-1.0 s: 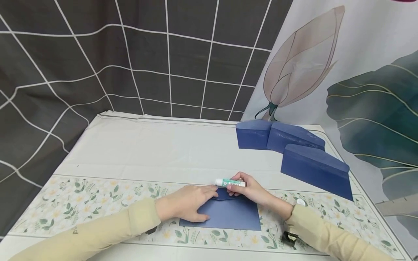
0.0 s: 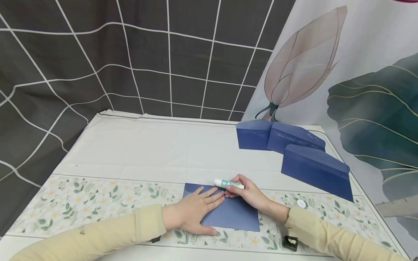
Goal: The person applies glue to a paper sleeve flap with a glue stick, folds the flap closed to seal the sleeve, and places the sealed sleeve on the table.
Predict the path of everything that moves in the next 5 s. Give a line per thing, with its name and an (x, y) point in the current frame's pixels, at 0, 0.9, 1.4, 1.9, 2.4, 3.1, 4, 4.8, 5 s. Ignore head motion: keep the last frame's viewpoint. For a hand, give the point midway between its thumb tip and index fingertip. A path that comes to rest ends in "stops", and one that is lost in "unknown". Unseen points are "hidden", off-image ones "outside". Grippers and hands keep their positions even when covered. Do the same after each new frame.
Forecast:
white and green glue stick: (229, 184) (233, 190) (238, 189) (245, 189) (246, 184) (242, 182) (236, 190) (245, 187) (247, 184)
left hand: (223, 216) (216, 216) (205, 212) (195, 210) (207, 200) (221, 215) (219, 215) (203, 208) (199, 207)
right hand: (230, 187) (235, 193) (239, 192) (247, 192) (247, 186) (243, 185) (238, 192) (247, 189) (248, 187)

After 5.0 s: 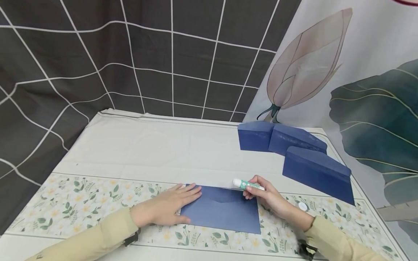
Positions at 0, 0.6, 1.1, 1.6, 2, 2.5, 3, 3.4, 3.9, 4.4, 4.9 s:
blue paper envelope: (220, 208) (201, 198) (161, 188) (141, 187) stops
blue paper envelope: (318, 174) (318, 174) (318, 174) (318, 174) (318, 174) (318, 174) (318, 174) (318, 174) (320, 175) (312, 160) (278, 152)
white and green glue stick: (248, 186) (261, 181) (268, 188) (272, 191) (271, 199) (260, 209) (261, 226) (269, 235) (270, 235) (267, 233) (264, 232)
left hand: (199, 208) (180, 198) (140, 191) (123, 188) (167, 159) (244, 144) (286, 146) (296, 149) (296, 150) (289, 136) (250, 128)
right hand: (250, 188) (263, 185) (271, 191) (275, 194) (273, 201) (263, 213) (264, 228) (272, 238) (274, 239) (270, 236) (268, 234)

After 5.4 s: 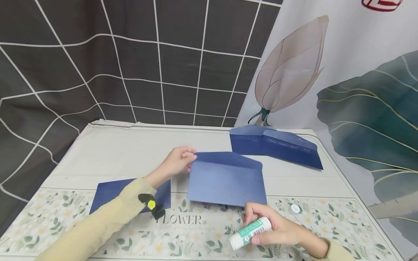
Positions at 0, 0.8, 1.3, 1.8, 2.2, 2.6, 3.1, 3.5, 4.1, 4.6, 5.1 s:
blue paper envelope: (227, 180) (214, 199) (213, 201) (212, 203) (212, 203) (212, 203) (211, 203) (211, 202) hidden hidden hidden
white and green glue stick: (250, 233) (242, 222) (225, 185) (200, 176) (191, 182) (188, 182) (189, 182) (200, 181) (220, 181) (235, 182) (248, 184)
left hand: (199, 156) (187, 177) (204, 222) (212, 230) (212, 230) (212, 230) stops
right hand: (254, 235) (244, 225) (221, 184) (196, 176) (189, 182) (186, 183) (188, 184) (199, 184) (218, 184) (233, 184) (247, 185)

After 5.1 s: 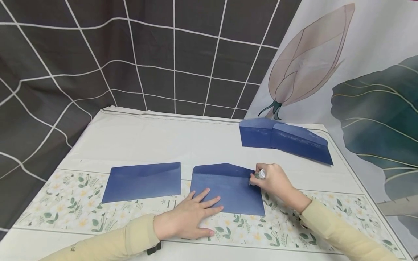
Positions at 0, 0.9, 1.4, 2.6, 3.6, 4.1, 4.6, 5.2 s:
white and green glue stick: (259, 176) (264, 173) (226, 166) (203, 169) (226, 171) (239, 172) (252, 174) (263, 175)
right hand: (257, 178) (261, 173) (224, 166) (201, 170) (224, 172) (238, 173) (251, 175) (261, 175)

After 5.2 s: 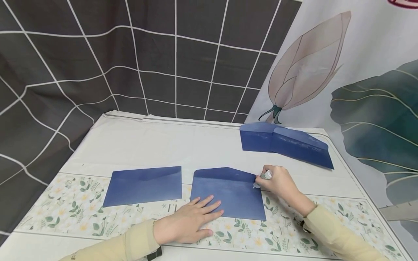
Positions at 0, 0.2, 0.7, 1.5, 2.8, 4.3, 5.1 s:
white and green glue stick: (263, 178) (265, 179) (272, 174) (245, 154) (233, 175) (237, 174) (247, 175)
right hand: (261, 179) (263, 180) (270, 176) (245, 156) (233, 175) (235, 174) (247, 176)

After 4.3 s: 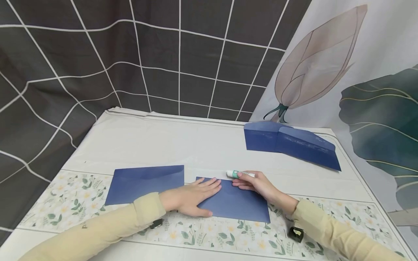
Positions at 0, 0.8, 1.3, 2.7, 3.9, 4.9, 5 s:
blue paper envelope: (232, 199) (232, 199) (232, 199) (231, 200) (230, 199) (187, 178) (175, 176)
white and green glue stick: (240, 175) (251, 175) (251, 176) (252, 177) (254, 176) (276, 175) (277, 178)
left hand: (221, 201) (210, 199) (227, 196) (227, 206) (217, 191) (176, 172) (166, 170)
right hand: (239, 175) (251, 177) (251, 177) (250, 179) (252, 176) (273, 175) (274, 178)

